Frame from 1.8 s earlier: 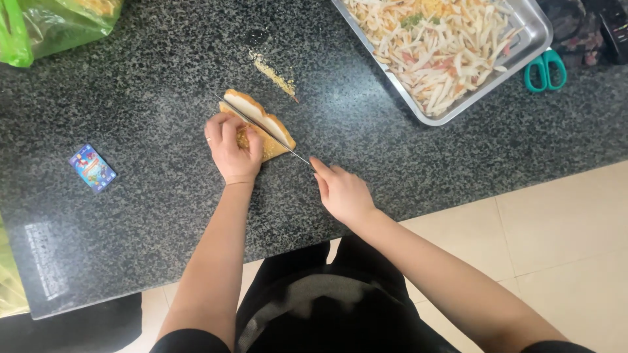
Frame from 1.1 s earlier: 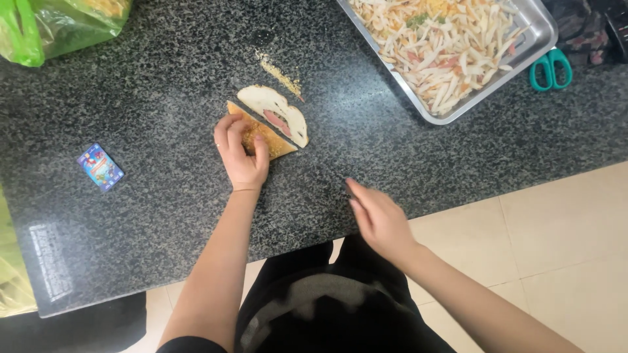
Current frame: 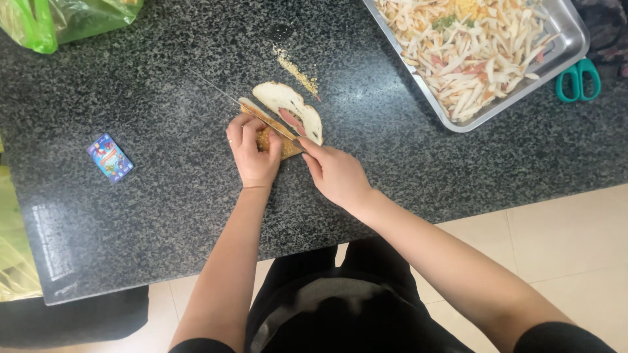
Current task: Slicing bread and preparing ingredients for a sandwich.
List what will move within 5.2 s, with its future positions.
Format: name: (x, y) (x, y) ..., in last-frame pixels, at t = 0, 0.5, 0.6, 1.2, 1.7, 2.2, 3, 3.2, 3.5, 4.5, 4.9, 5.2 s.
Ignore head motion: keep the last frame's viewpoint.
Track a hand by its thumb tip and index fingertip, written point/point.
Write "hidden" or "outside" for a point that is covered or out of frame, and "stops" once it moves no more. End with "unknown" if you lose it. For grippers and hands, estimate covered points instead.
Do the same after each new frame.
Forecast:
long knife with dark handle: (261, 116) (285, 133) (274, 124) (277, 125) (295, 141) (367, 191) (320, 165) (327, 170) (298, 149) (321, 169) (293, 146) (342, 179)
golden filled bread loaf: (269, 133) (271, 133) (270, 132) (273, 133) (276, 133) (274, 139) (272, 134) (274, 135) (272, 136) (273, 137) (275, 137) (277, 145)
bread slice: hidden hidden hidden hidden hidden (290, 126) (280, 100) stops
right hand: (308, 154)/(300, 137) (323, 175)/(318, 157) (313, 166)/(306, 149) (317, 167)/(313, 152) (333, 183)/(328, 165) (411, 229)/(404, 214) (361, 205)/(354, 185) (367, 212)/(359, 192) (332, 183)/(327, 165) (358, 213)/(352, 194) (329, 184)/(325, 166) (382, 220)/(374, 201)

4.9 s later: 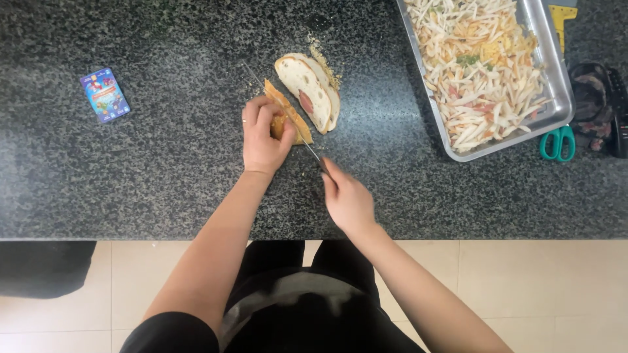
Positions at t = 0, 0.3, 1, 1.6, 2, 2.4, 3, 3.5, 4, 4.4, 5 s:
long knife with dark handle: (297, 133) (335, 177) (320, 137) (317, 166) (297, 135) (298, 138) (293, 131) (337, 183) (327, 167) (331, 163) (299, 116)
golden filled bread loaf: (285, 120) (285, 127) (283, 122) (281, 125) (283, 125) (281, 123) (283, 124) (280, 128) (277, 128) (273, 125) (272, 122)
bread slice: hidden (300, 118) (313, 106) stops
bread slice: hidden hidden hidden hidden hidden hidden hidden (291, 120) (275, 101) (291, 107) (283, 79)
left hand: (288, 122)/(280, 118) (287, 121)/(279, 118) (289, 131)/(279, 116) (285, 129)/(276, 119) (288, 130)/(277, 121) (286, 130)/(277, 122) (287, 130)/(278, 123) (283, 130)/(273, 120) (281, 128)/(269, 121) (273, 128)/(265, 120) (276, 124)/(265, 118)
right hand: (324, 178)/(322, 160) (363, 222)/(360, 203) (348, 195)/(346, 177) (345, 222)/(343, 200) (323, 182)/(321, 161) (324, 187)/(324, 167) (318, 175)/(317, 156) (372, 231)/(369, 212) (358, 212)/(353, 194) (364, 216)/(360, 198) (328, 166)/(327, 150)

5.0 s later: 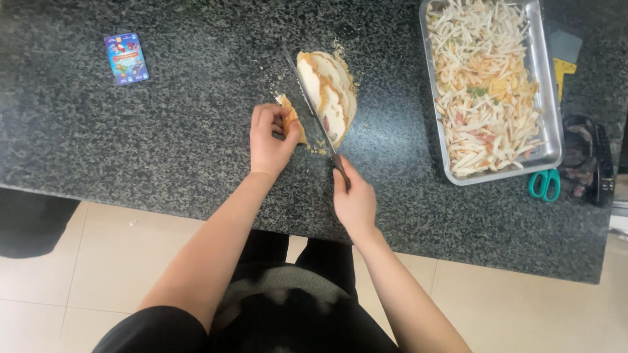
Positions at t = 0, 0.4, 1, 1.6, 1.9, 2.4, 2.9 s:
long knife with dark handle: (318, 120) (321, 160) (297, 134) (289, 129) (314, 172) (325, 176) (312, 155)
golden filled bread loaf: (290, 121) (290, 122) (285, 121) (283, 119) (281, 124) (273, 124) (266, 124)
bread slice: hidden hidden hidden hidden (289, 120) (284, 113) (280, 111)
left hand: (294, 124)/(285, 116) (290, 125)/(282, 117) (288, 127)/(282, 119) (285, 128)/(280, 123) (282, 128)/(277, 124) (279, 125)/(273, 120) (268, 126)/(259, 115)
right hand: (336, 172)/(338, 157) (344, 209)/(344, 189) (320, 181)/(321, 164) (311, 178)/(311, 161) (334, 215)/(334, 197) (355, 227)/(353, 210) (351, 205)/(347, 188)

